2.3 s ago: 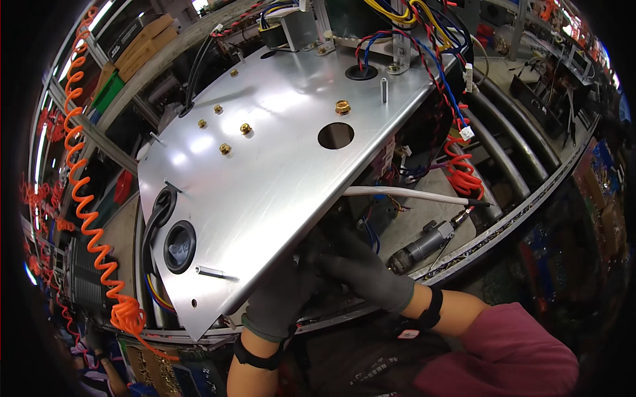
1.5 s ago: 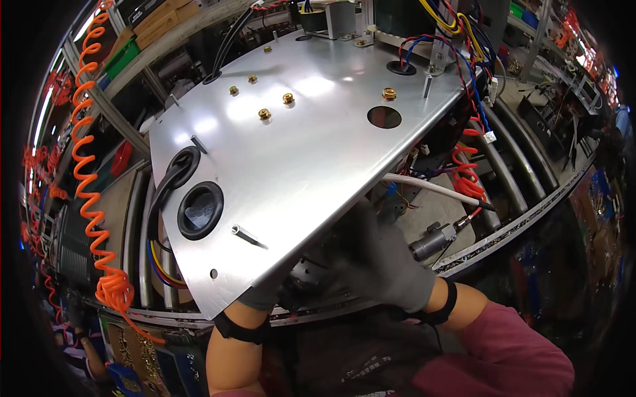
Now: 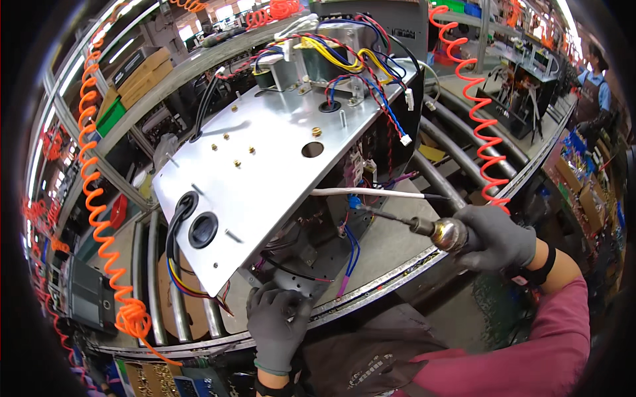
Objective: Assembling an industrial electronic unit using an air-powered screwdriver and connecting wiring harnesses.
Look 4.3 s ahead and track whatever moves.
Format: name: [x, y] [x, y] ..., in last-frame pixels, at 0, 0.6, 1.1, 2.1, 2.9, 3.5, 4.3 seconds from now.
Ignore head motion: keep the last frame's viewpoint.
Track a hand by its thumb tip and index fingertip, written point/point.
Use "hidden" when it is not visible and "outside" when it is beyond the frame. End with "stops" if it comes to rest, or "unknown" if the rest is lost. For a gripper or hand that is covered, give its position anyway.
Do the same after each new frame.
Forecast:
silver air screwdriver: [455, 235] [394, 256] [412, 242] [412, 242] [412, 242] [412, 242] [430, 261]
electronic unit with silver top plate: [263, 174] [263, 174] [263, 174] [263, 174] [263, 174] [263, 174] [279, 161]
left hand: [306, 303]/[296, 300] [283, 249]/[272, 234] [276, 235]/[274, 219] [287, 256]/[276, 236] [291, 222]/[279, 204] [278, 301]/[261, 289] [254, 259]/[235, 245]
right hand: [458, 264]/[453, 228] [392, 268]/[380, 247] [301, 269]/[297, 227] [328, 260]/[320, 211] [304, 258]/[312, 207] [372, 250]/[358, 230] [442, 269]/[427, 247]

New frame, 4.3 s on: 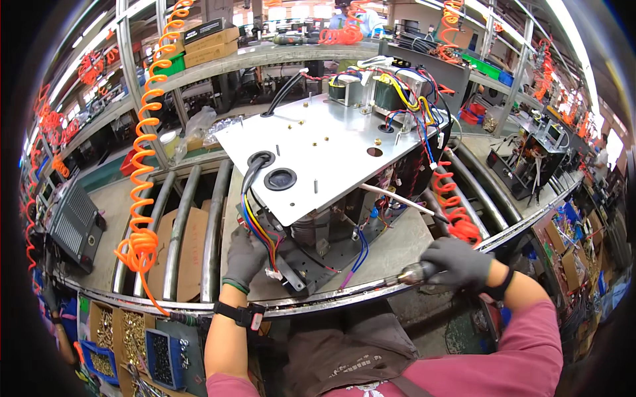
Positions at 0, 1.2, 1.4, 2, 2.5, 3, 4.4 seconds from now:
silver air screwdriver: [425, 271] [347, 130] stops
electronic unit with silver top plate: [318, 159] [326, 153] [343, 159] [334, 180] [321, 171] [333, 170] [333, 170]
beige pallet board: [393, 248] [237, 197] [233, 219] [216, 272] [221, 269] [219, 276] [219, 276]
left hand: [266, 238]/[250, 222] [252, 216]/[252, 207] [262, 239]/[257, 228] [267, 293]/[266, 285] [261, 282]/[264, 281] [257, 283]/[262, 287] [335, 265]/[328, 250]
right hand: [433, 281]/[424, 259] [355, 201]/[349, 177] [409, 186]/[391, 174] [420, 199]/[411, 190] [358, 212]/[356, 192] [361, 217]/[361, 190] [366, 268]/[369, 241]

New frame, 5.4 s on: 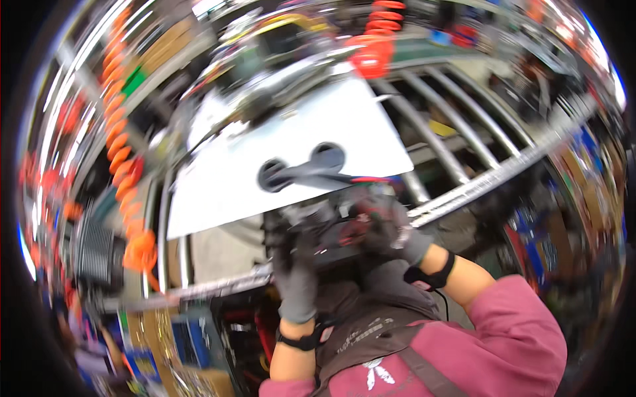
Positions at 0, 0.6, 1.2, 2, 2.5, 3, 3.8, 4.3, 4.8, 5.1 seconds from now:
left hand: [302, 239]/[301, 221] [301, 205]/[294, 196] [405, 137]/[390, 126] [418, 120]/[408, 107] [382, 147]/[370, 134] [306, 238]/[296, 227] [339, 263]/[333, 247] [299, 258]/[284, 233] [307, 244]/[301, 233] [231, 314]/[221, 303]
right hand: [354, 226]/[359, 226] [514, 186]/[515, 181] [598, 205]/[599, 204] [599, 210]/[601, 209] [605, 192]/[608, 189] [609, 146]/[607, 132] [363, 241]/[349, 227] [350, 248]/[346, 243] [363, 230]/[361, 230] [363, 227]/[355, 224]

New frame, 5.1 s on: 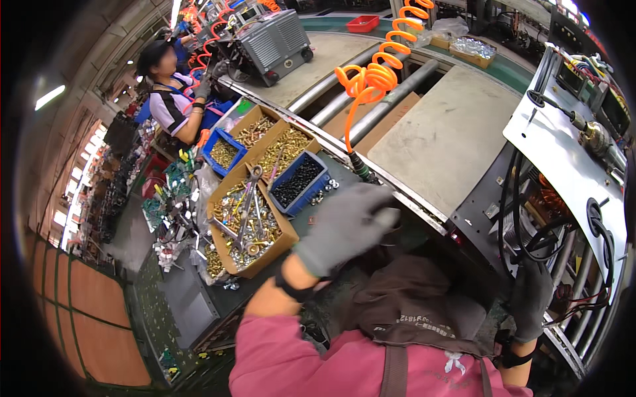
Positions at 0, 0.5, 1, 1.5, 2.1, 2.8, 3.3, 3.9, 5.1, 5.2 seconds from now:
left hand: [390, 213]/[389, 195] [187, 192]/[188, 191] [202, 193]/[199, 191] [210, 189]/[209, 188] [209, 186]/[212, 178] [200, 162]/[192, 170] [242, 207]/[247, 217] [272, 233]/[265, 228] [268, 237]/[260, 229] [266, 238]/[260, 230]
right hand: [523, 271]/[523, 262] [528, 268]/[527, 258] [531, 272]/[532, 269] [535, 275]/[533, 274] [533, 278]/[531, 272] [531, 270]/[530, 266] [531, 267]/[530, 259] stops

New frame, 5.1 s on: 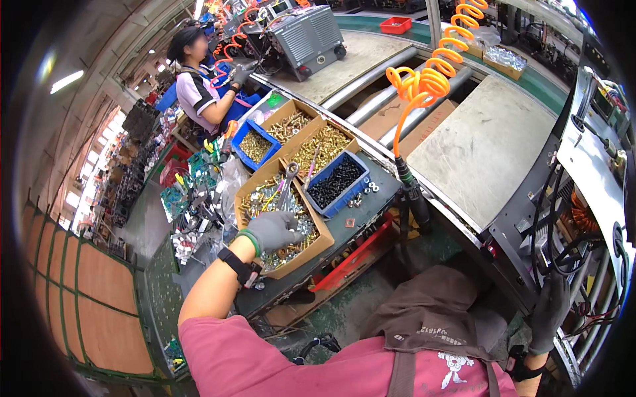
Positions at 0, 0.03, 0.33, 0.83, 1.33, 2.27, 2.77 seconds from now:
left hand: [301, 236]/[292, 227] [299, 237]/[292, 228] [306, 232]/[297, 226] [287, 216]/[281, 217] [266, 179]/[265, 183] [251, 164]/[246, 169] [505, 313]/[510, 308]

